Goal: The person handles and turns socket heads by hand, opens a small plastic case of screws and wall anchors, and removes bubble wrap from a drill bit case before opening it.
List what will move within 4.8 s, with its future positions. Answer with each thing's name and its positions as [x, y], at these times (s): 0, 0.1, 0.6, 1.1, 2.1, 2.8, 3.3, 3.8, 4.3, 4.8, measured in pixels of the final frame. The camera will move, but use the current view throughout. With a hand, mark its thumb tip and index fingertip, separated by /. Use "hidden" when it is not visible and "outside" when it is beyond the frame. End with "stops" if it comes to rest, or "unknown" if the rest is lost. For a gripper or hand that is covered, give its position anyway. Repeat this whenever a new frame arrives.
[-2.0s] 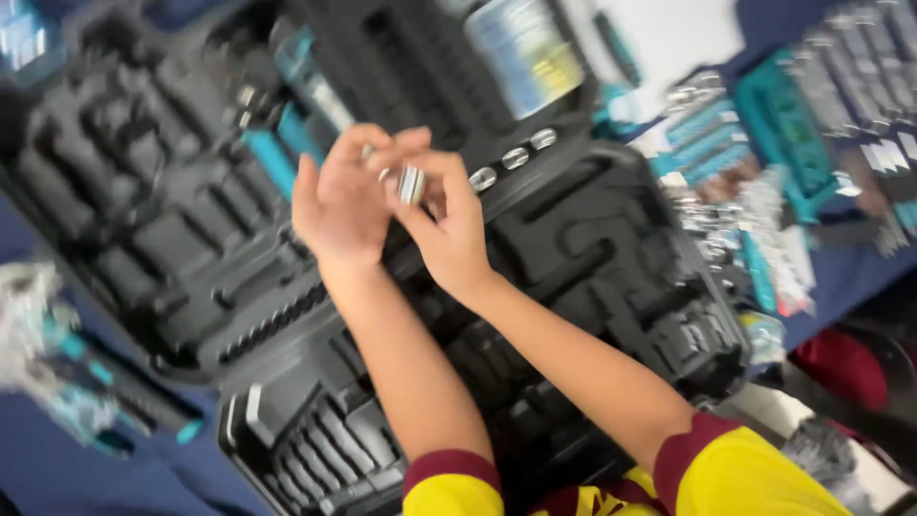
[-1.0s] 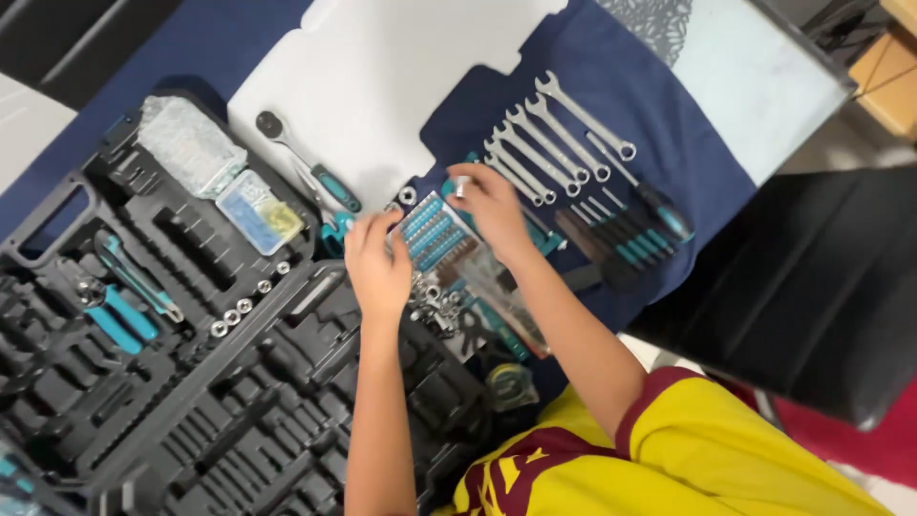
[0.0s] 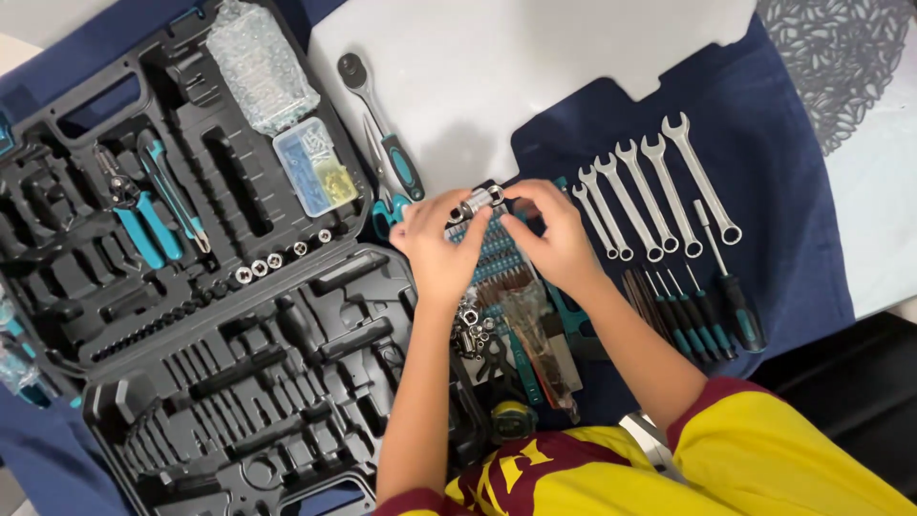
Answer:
left hand: [488, 214]/[469, 196] [493, 224]/[473, 202] [480, 251]/[454, 215] [363, 394]/[339, 381] [386, 485]/[375, 475] [381, 478]/[376, 474] [386, 479]/[377, 473] [309, 475]/[301, 473] [194, 352]/[189, 348] [202, 285]/[203, 282]
right hand: [503, 221]/[504, 192] [505, 223]/[499, 194] [483, 227]/[478, 202] [487, 227]/[483, 189] [390, 463]/[383, 458] [392, 456]/[383, 452] [387, 460]/[381, 459] [368, 436]/[360, 435] [235, 304]/[225, 292] [239, 294]/[239, 277]

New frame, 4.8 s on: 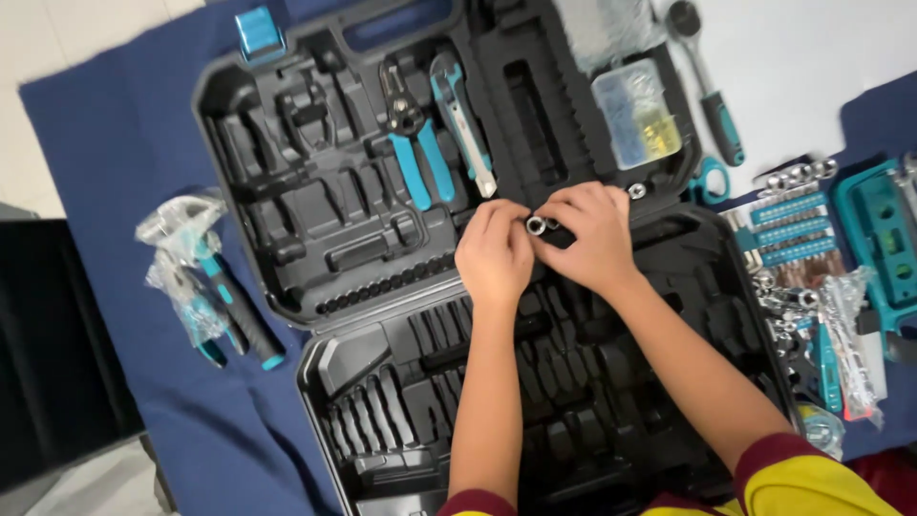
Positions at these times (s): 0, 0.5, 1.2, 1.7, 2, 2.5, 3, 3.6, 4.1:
chrome socket: [536, 225] [548, 232] [569, 231] [573, 222] [586, 215] [580, 212] [576, 210] [575, 211] [561, 215]
left hand: [514, 221]/[524, 216] [517, 223]/[524, 223] [553, 247]/[545, 221] [530, 226]/[525, 206] [553, 208]/[571, 190] [563, 214]/[573, 184] [560, 210]/[571, 185] [562, 213]/[559, 184] [562, 217]/[549, 188]
right hand: [533, 239]/[545, 218] [545, 240]/[551, 220] [577, 239]/[578, 216] [585, 236]/[592, 219] [605, 224]/[597, 221] [600, 219]/[583, 208] [604, 209]/[588, 204] [602, 216]/[594, 218] [589, 225]/[571, 213]

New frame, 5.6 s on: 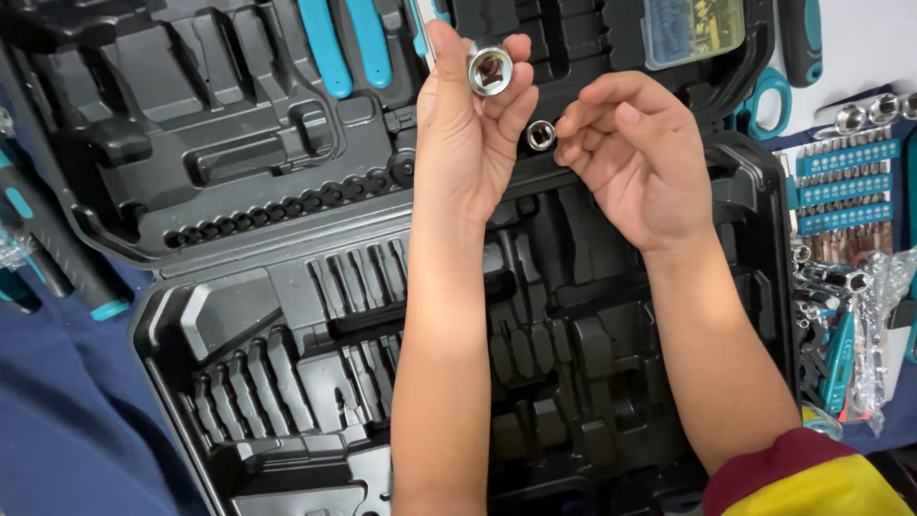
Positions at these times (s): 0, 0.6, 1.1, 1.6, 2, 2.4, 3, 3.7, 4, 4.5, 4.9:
chrome socket: [489, 70] [546, 79] [566, 101] [610, 114] [611, 112] [601, 114] [610, 92] [599, 88] [603, 87] [608, 92] [608, 96]
left hand: [435, 40]/[494, 50] [512, 64]/[523, 29] [559, 90]/[557, 35] [626, 148]/[586, 27] [601, 116]/[589, 45] [575, 124]/[606, 53] [603, 117]/[616, 44] [591, 88]/[599, 34] [591, 86]/[604, 74] [601, 91]/[609, 64] [601, 95]/[605, 64]
right hand: [630, 107]/[593, 107] [623, 115]/[605, 121] [621, 118]/[602, 118] [621, 127]/[593, 83] [620, 118]/[604, 93] [620, 118]/[608, 85] [631, 110]/[619, 69] [630, 106]/[622, 89] [633, 103]/[623, 86] [644, 98]/[623, 91] [646, 97]/[619, 87]

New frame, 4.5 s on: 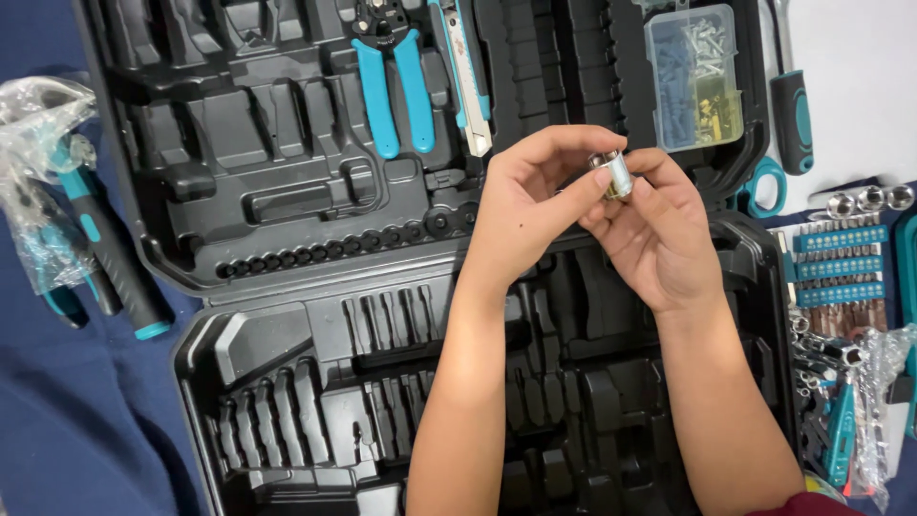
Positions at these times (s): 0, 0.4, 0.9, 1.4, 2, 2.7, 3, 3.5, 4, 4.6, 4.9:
chrome socket: [612, 175] [613, 178] [608, 177] [599, 177] [595, 177] [593, 151] [577, 178] [596, 397] [718, 462] [833, 276] [860, 183]
left hand: [606, 175]/[612, 154] [605, 178]/[609, 154] [611, 180]/[614, 154] [606, 178]/[609, 146] [605, 177]/[608, 142] [619, 170]/[618, 137] [593, 210]/[592, 193] outside outside outside outside
right hand: [643, 181]/[625, 174] [645, 180]/[621, 170] [644, 183]/[625, 171] [640, 182]/[621, 169] [637, 181]/[617, 166] [621, 183]/[620, 157] [607, 219]/[609, 193] [641, 484]/[644, 470] outside outside outside

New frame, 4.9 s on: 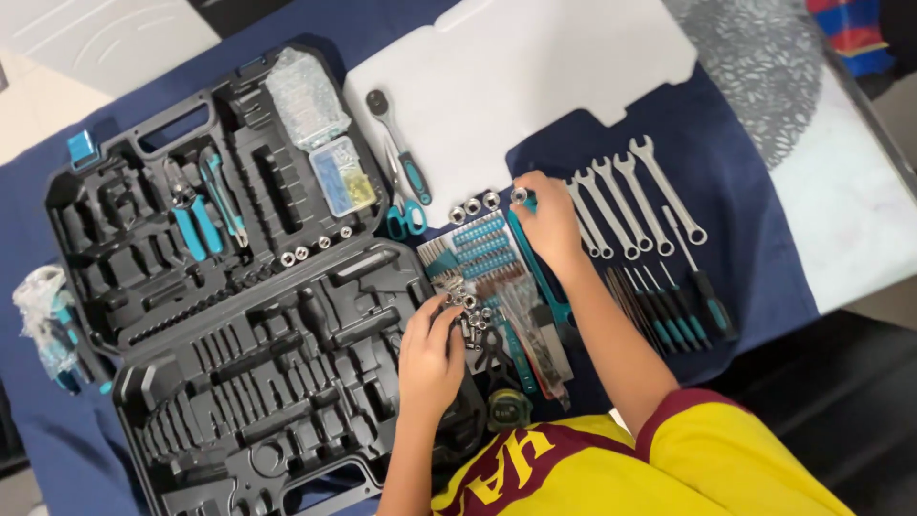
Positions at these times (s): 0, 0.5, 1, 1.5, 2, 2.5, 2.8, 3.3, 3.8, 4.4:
chrome socket: [288, 258] [288, 258] [288, 258] [288, 258] [288, 258] [285, 265] [284, 269] [287, 367] [297, 376] [300, 417]
left hand: [457, 328]/[457, 306] [445, 326]/[443, 310] [432, 333]/[430, 316] [330, 374]/[324, 359] [287, 375]/[277, 362] [282, 370]/[278, 361] [281, 371]/[275, 361] [258, 377]/[259, 364] [273, 384]/[256, 367] [283, 447]/[253, 412]
right hand: [512, 207]/[519, 187] [515, 208]/[515, 186] [461, 308]/[459, 296] [352, 373]/[346, 363] [257, 299]/[271, 271] [285, 252]/[289, 241] [285, 272]/[290, 268] [310, 346]/[284, 346] [320, 359]/[284, 356] [325, 392]/[291, 393]

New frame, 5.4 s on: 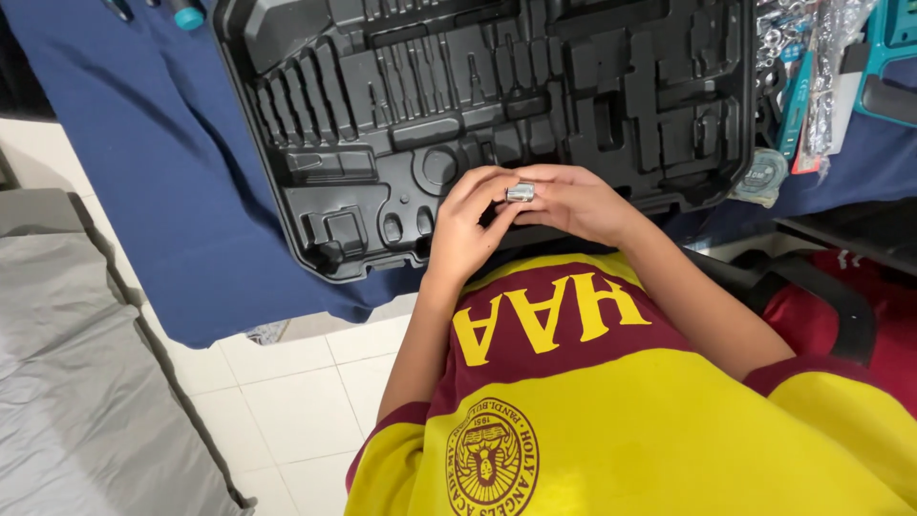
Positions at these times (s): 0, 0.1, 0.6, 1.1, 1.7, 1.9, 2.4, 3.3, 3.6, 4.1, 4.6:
chrome socket: [520, 192] [521, 192] [520, 193] [516, 198] [518, 194] [521, 191] [521, 193] [513, 180] [518, 186] [529, 188] [667, 132]
left hand: [519, 204]/[515, 181] [520, 204]/[513, 180] [523, 205]/[514, 179] [525, 211]/[522, 180] [526, 206]/[521, 180] [525, 203]/[518, 177] [522, 206]/[516, 178] [507, 187]/[502, 173] [517, 199]/[511, 175] [512, 192]/[509, 163] [543, 173]/[530, 139]
right hand: [536, 185]/[505, 177] [534, 183]/[506, 171] [532, 189]/[510, 177] [528, 193]/[520, 183] [535, 190]/[513, 179] [537, 192]/[512, 176] [539, 189]/[512, 182] [543, 179]/[519, 185] [538, 186]/[514, 175] [538, 199]/[535, 180] [700, 130]/[647, 138]

